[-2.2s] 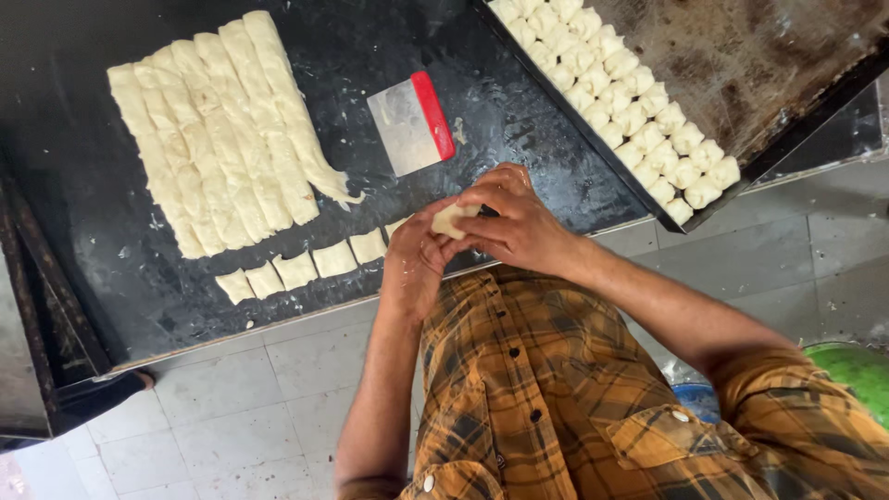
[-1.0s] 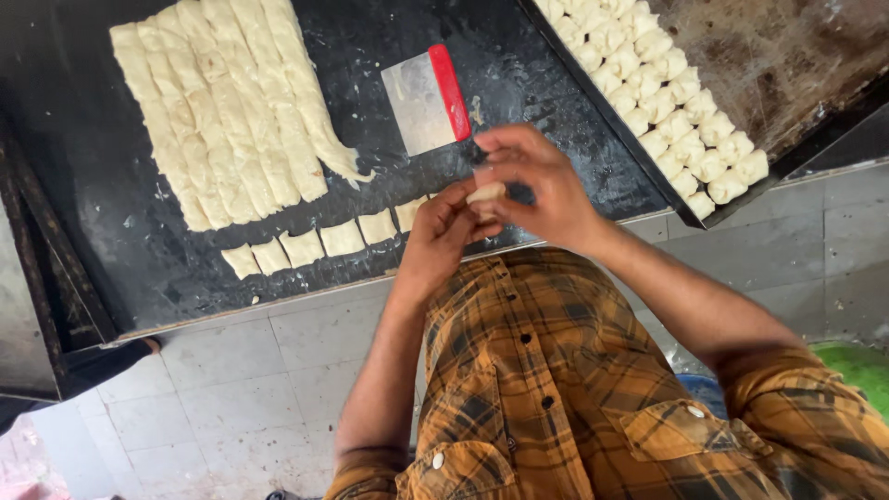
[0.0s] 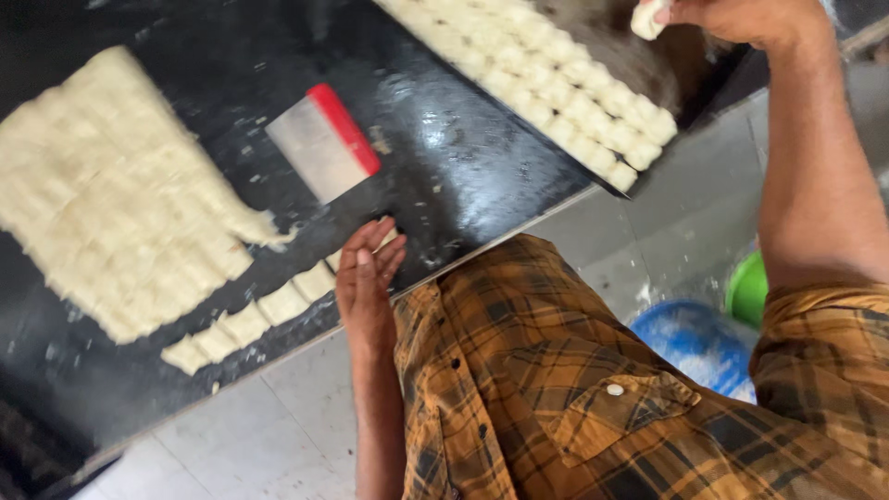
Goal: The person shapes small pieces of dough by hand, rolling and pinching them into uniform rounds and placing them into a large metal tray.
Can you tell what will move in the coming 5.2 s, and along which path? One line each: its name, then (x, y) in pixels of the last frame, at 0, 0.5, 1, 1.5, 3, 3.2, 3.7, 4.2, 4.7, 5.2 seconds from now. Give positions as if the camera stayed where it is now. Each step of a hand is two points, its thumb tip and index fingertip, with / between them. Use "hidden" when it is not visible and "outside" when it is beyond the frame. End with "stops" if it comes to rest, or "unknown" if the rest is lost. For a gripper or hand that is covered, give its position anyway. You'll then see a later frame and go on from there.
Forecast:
small dough piece: (649, 17) (660, 96) (624, 108) stops
small dough piece: (386, 239) (367, 245) (349, 251) (261, 330) (294, 304) (317, 295) (334, 285) (338, 284) (437, 210) (593, 90)
left hand: (364, 251)/(374, 226) (396, 238)/(409, 222) (253, 319)/(259, 304) (267, 327)/(267, 308) (299, 303)/(297, 272) (303, 300)/(317, 274) (344, 297)/(324, 268) (323, 287)/(342, 256) (352, 267)/(378, 202) (382, 261)/(388, 225)
right hand: (660, 15)/(654, 13) (667, 86)/(648, 77) (374, 254)/(361, 241) (258, 278)/(241, 278) (321, 323)/(301, 314) (327, 317)/(314, 310) (351, 274)/(337, 265) (345, 304)/(329, 292) (458, 205)/(433, 190) (599, 100)/(589, 69)

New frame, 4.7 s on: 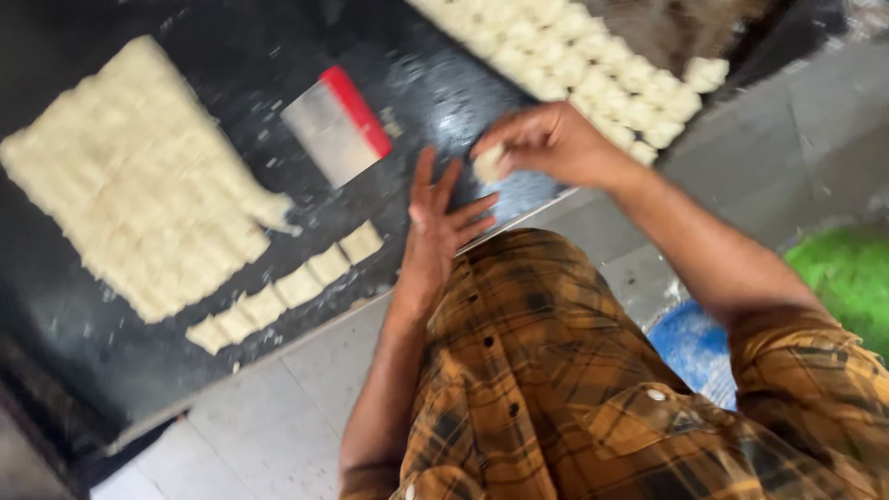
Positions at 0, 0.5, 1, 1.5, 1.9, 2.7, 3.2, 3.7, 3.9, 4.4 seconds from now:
small dough piece: (489, 162) (644, 46) (616, 63) stops
small dough piece: (361, 243) (361, 243) (334, 243) (286, 290) (226, 321) (270, 291) (305, 272) (315, 266) (314, 266) (337, 255)
left hand: (416, 207)/(430, 154) (437, 210)/(438, 179) (224, 312)/(224, 291) (287, 289)/(291, 270) (234, 318)/(230, 304) (282, 286)/(265, 256) (295, 278)/(310, 254) (326, 270)/(313, 249) (328, 270)/(321, 239) (319, 264)/(344, 226)
right hand: (510, 158)/(486, 141) (650, 57)/(640, 25) (353, 239)/(346, 227) (304, 255)/(292, 252) (241, 211)/(226, 212) (285, 279)/(265, 269) (325, 296)/(300, 292) (339, 249)/(322, 239) (345, 288)/(308, 268) (347, 245)/(311, 210)

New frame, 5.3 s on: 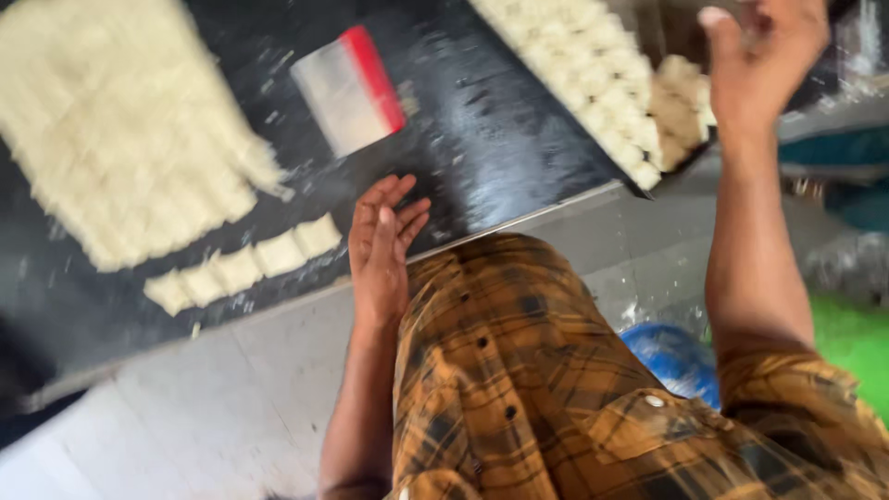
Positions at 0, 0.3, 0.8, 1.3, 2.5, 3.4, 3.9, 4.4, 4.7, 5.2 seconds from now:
small dough piece: (656, 100) (736, 63) stops
small dough piece: (318, 235) (318, 235) (343, 246) (307, 247) (441, 228) (456, 218) (589, 131) (726, 38) stops
small dough piece: (279, 253) (279, 253) (279, 253) (279, 253) (279, 253) (279, 253) (279, 253) (279, 253) (279, 253) (379, 224)
left hand: (379, 208)/(388, 181) (238, 274)/(235, 251) (342, 245)/(342, 225) (317, 247)/(303, 223) (426, 226)/(443, 204) (445, 209)/(458, 184) (497, 186)/(497, 137) (419, 200)/(434, 183) (243, 277)/(244, 248) (379, 238)/(374, 215)
right hand: (686, 36)/(713, 20) (379, 192)/(366, 169) (354, 230)/(341, 216) (348, 183)/(336, 180) (447, 230)/(435, 188) (461, 224)/(456, 191) (591, 140)/(584, 110) (700, 29)/(707, 2) (427, 151)/(409, 130) (400, 229)/(393, 216)

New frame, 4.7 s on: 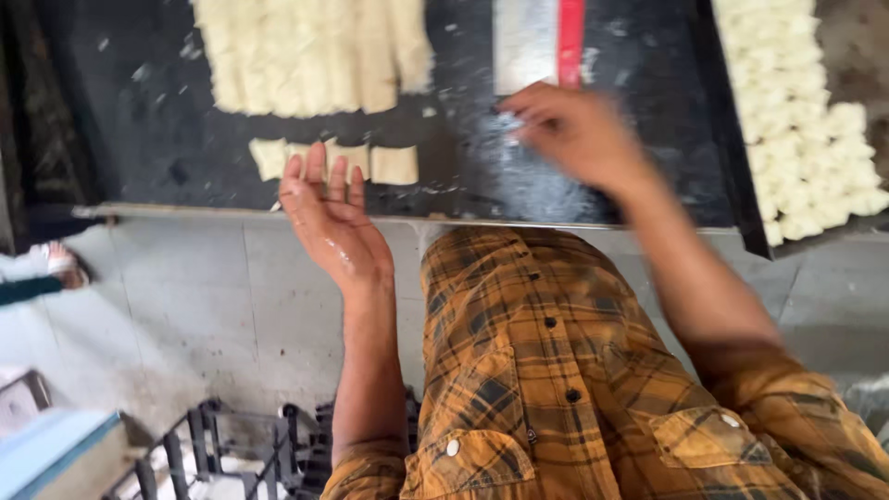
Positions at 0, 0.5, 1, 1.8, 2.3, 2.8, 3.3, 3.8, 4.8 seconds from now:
small dough piece: (394, 165) (441, 188) (505, 189) (569, 198) (570, 178) (564, 163) (524, 133) (583, 162) (816, 107)
tiny dough scrap: hidden hidden hidden hidden hidden hidden (616, 341) (563, 138) (563, 138)
left hand: (299, 187)/(305, 159) (438, 202)/(437, 177) (508, 184)/(504, 156) (567, 212)/(572, 191) (559, 178)/(563, 154) (544, 157)/(552, 136) (533, 136)/(527, 110) (568, 162)/(582, 147) (597, 176)/(598, 162)
right hand: (521, 134)/(513, 106) (461, 200)/(460, 185) (513, 194)/(513, 178) (580, 198)/(577, 181) (570, 233)/(597, 195) (554, 199)/(589, 170) (618, 257)/(612, 228) (571, 203)/(583, 179) (810, 112)/(811, 113)

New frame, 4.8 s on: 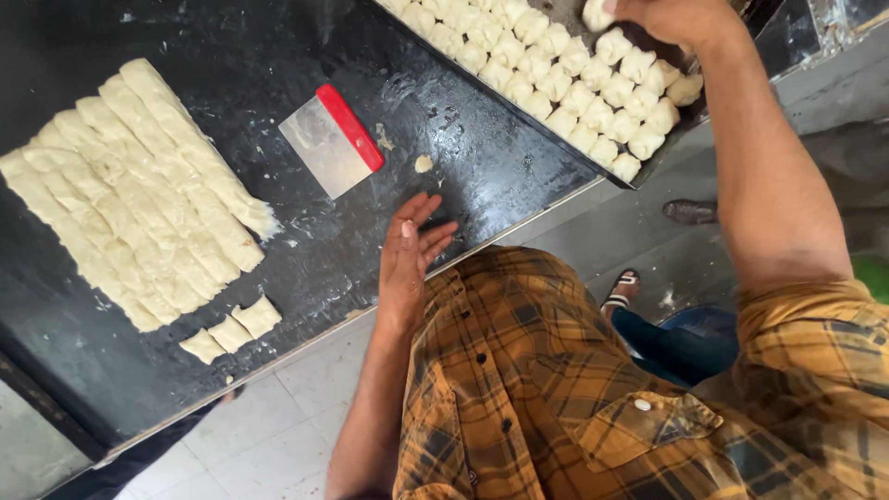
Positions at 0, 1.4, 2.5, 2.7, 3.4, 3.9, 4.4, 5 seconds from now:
small dough piece: (599, 12) (556, 57) stops
small dough piece: (257, 317) (317, 324) (324, 300) (318, 308) (306, 274) (356, 252) (377, 252) (419, 238)
left hand: (406, 222)/(422, 195) (291, 330)/(307, 311) (326, 311)/(305, 292) (308, 310)/(307, 282) (306, 272)/(289, 255) (358, 256)/(349, 234) (348, 250)/(371, 233) (416, 241)/(386, 203)
right hand: (610, 11)/(616, 7) (293, 321)/(278, 311) (324, 300)/(316, 295) (327, 319)/(307, 316) (364, 335)/(356, 331) (388, 283)/(365, 267) (404, 288)/(381, 271) (438, 237)/(408, 201)

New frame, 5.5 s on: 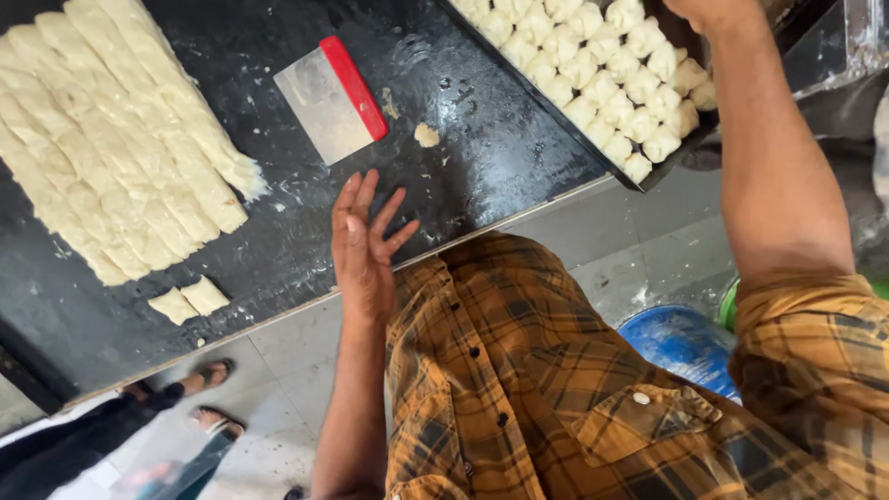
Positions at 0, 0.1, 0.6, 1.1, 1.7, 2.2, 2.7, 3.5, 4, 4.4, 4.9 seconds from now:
small dough piece: (206, 296) (206, 296) (206, 296) (258, 297) (316, 250) (325, 262) (323, 270) (324, 290) (293, 255) (282, 238) (328, 252)
tiny dough scrap: (426, 135) (426, 135) (426, 135) (426, 135) (405, 160) hidden hidden hidden hidden hidden hidden
tiny dough scrap: hidden hidden hidden hidden hidden hidden hidden hidden hidden (474, 384) (348, 189)
left hand: (352, 217)/(354, 175) (344, 234)/(342, 195) (207, 350)/(205, 336) (251, 318)/(246, 295) (311, 259)/(297, 240) (323, 267)/(314, 239) (299, 274)/(316, 254) (318, 294)/(322, 266) (286, 275)/(283, 243) (274, 249)/(265, 225) (315, 258)/(325, 227)

